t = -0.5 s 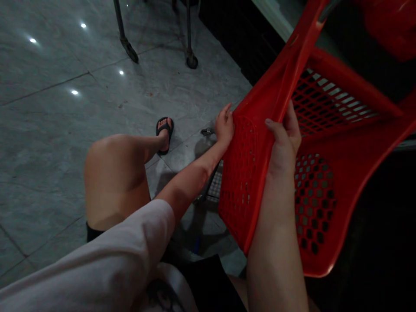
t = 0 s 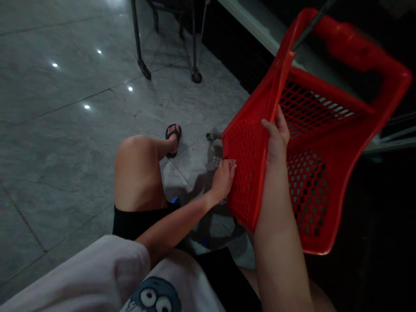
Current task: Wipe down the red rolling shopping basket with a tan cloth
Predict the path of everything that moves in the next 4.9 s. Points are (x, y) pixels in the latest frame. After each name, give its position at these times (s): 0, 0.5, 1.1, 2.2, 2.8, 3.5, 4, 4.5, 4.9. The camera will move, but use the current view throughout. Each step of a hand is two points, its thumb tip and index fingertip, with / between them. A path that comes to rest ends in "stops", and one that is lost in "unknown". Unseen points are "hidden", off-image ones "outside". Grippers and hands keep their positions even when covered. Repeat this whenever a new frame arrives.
red rolling shopping basket: (300, 139) (300, 142) (298, 133) (300, 134) (301, 137) (307, 145) (291, 138) (302, 143) (344, 197)
tan cloth: (231, 166) (242, 171) (235, 141) (227, 138) (228, 184) (233, 185) (234, 131) (237, 211) (269, 213)
left hand: (233, 165)/(235, 165) (244, 157)/(242, 166) (240, 133)/(235, 145) (225, 121)/(228, 132) (234, 179)/(232, 184) (232, 181)/(235, 173) (238, 126)/(236, 119) (238, 206)/(245, 186) (287, 227)/(303, 191)
right hand: (261, 121)/(272, 105) (262, 125)/(273, 108) (263, 124)/(273, 109) (262, 123)/(271, 110) (263, 121)/(272, 107) (261, 133)/(268, 117) (260, 121)/(268, 105) (262, 117)/(271, 103) (284, 197)/(259, 174)

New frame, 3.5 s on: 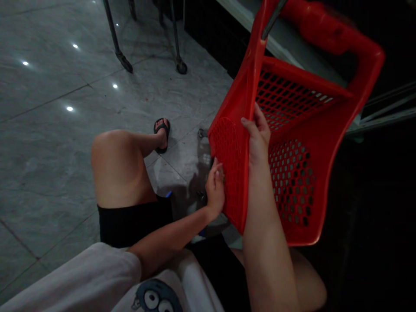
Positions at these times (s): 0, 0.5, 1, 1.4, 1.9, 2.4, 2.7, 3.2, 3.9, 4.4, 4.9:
red rolling shopping basket: (283, 126) (269, 121) (281, 125) (311, 171) (308, 176) (302, 146) (295, 131) (294, 121) (296, 107) (298, 118) (309, 118)
tan cloth: (220, 174) (219, 121) (222, 198) (248, 196) (269, 210) (246, 191) (268, 219) (247, 195) (257, 190) (275, 203) (268, 191)
left hand: (218, 171)/(222, 162) (222, 115)/(221, 108) (223, 193)/(229, 174) (260, 205)/(276, 170) (264, 227)/(269, 196) (278, 180)/(271, 166) (278, 167)/(265, 158) (273, 166)/(251, 159) (277, 153)/(254, 147) (276, 172)/(257, 161) (280, 188)/(274, 174)
right hand: (242, 119)/(249, 102) (240, 107)/(248, 90) (242, 103)/(251, 88) (263, 179)/(241, 160) (258, 209)/(263, 197) (244, 204)/(245, 188) (271, 224)/(269, 210) (249, 198)/(248, 186) (255, 192)/(257, 185) (276, 204)/(281, 197) (260, 193)/(266, 185)

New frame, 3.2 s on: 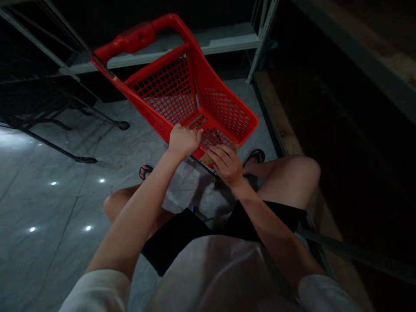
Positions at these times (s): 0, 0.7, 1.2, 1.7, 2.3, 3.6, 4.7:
red rolling shopping basket: (184, 97) (180, 89) (185, 93) (188, 88) (179, 89) (169, 96) (170, 98)
tan cloth: (208, 159) (213, 150) (238, 145) (227, 143) (235, 131) (234, 123) (219, 147)
left hand: (203, 129)/(197, 137) (201, 120)/(193, 128) (211, 129)/(201, 134) (225, 135)/(221, 130) (224, 139)/(221, 132) (218, 143)/(213, 137) (212, 142)/(205, 140)
right hand: (210, 160)/(203, 154) (215, 152)/(208, 149) (240, 145)/(237, 138) (223, 149)/(224, 141) (240, 124)/(237, 119) (232, 121)/(236, 114) (217, 148)/(220, 137)

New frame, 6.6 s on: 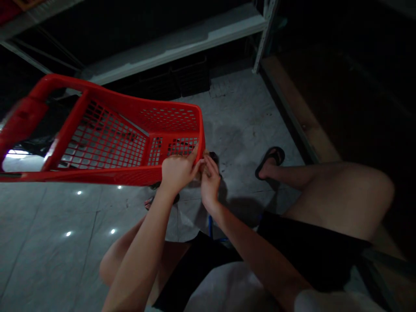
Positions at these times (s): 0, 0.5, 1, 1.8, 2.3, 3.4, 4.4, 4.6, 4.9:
red rolling shopping basket: (117, 137) (111, 150) (118, 150) (133, 161) (134, 155) (131, 164) (160, 176) (160, 184) (141, 213)
tan cloth: (205, 167) (210, 167) (206, 162) (208, 146) (155, 178) (206, 180) (273, 166) (279, 162) (273, 227)
left hand: (203, 161)/(195, 147) (150, 175)/(147, 165) (149, 165)/(148, 164) (100, 191)/(94, 182) (110, 191)/(97, 188) (182, 175)/(179, 175) (219, 174)/(215, 172) (244, 177)/(234, 141) (262, 224)/(295, 188)
right hand: (205, 167)/(203, 154) (209, 169)/(210, 152) (206, 162)/(213, 148) (203, 149)/(204, 138) (153, 175)/(152, 161) (200, 175)/(197, 161) (286, 156)/(276, 142) (281, 166)/(265, 144) (280, 223)/(238, 186)

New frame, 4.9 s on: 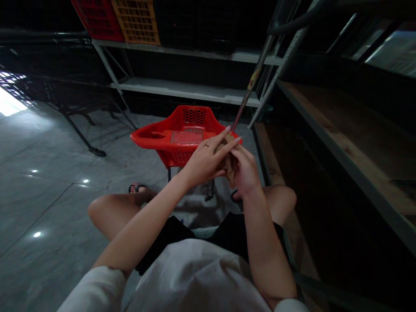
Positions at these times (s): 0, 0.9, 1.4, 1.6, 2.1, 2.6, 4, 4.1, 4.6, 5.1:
red rolling shopping basket: (188, 139) (188, 141) (194, 140) (188, 140) (194, 138) (193, 135) (209, 136) (211, 139) (211, 148) (209, 148)
tan cloth: (229, 159) (236, 149) (198, 137) (232, 142) (161, 129) (176, 130) (219, 152) (233, 161) (202, 155) (236, 138)
left hand: (226, 165)/(237, 142) (233, 148)/(233, 141) (196, 139)/(202, 133) (234, 141)/(234, 140) (167, 143)/(174, 130) (179, 144)/(184, 135) (215, 152)/(219, 140) (227, 158)/(233, 148) (199, 158)/(209, 152) (236, 142)/(244, 135)
right hand: (231, 148)/(222, 142) (243, 132)/(232, 143) (240, 135)/(228, 145) (242, 136)/(232, 145) (245, 133)/(232, 143) (242, 130)/(232, 140) (234, 128)/(235, 125) (238, 132)/(237, 129) (250, 135)/(260, 121) (250, 139)/(253, 125)

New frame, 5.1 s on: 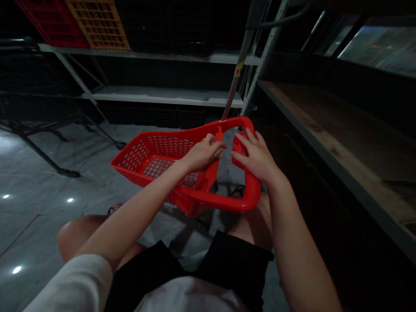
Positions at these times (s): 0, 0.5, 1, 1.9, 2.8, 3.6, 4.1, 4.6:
red rolling shopping basket: (185, 166) (185, 167) (178, 165) (168, 171) (167, 167) (169, 167) (156, 163) (150, 161)
tan cloth: (216, 151) (211, 167) (216, 126) (202, 132) (211, 190) (207, 190) (131, 183) (148, 182)
left hand: (216, 155)/(224, 146) (218, 167)/(217, 167) (219, 130)/(220, 130) (204, 136)/(208, 140) (212, 207)/(232, 192) (207, 213)/(218, 204) (155, 201)/(146, 183) (159, 193)/(155, 179)
right hand: (230, 153)/(233, 135) (230, 154)/(232, 136) (225, 154)/(226, 135) (214, 150)/(211, 132) (215, 148)/(212, 132) (218, 143)/(214, 130) (194, 145)/(188, 138) (157, 176)/(154, 172)

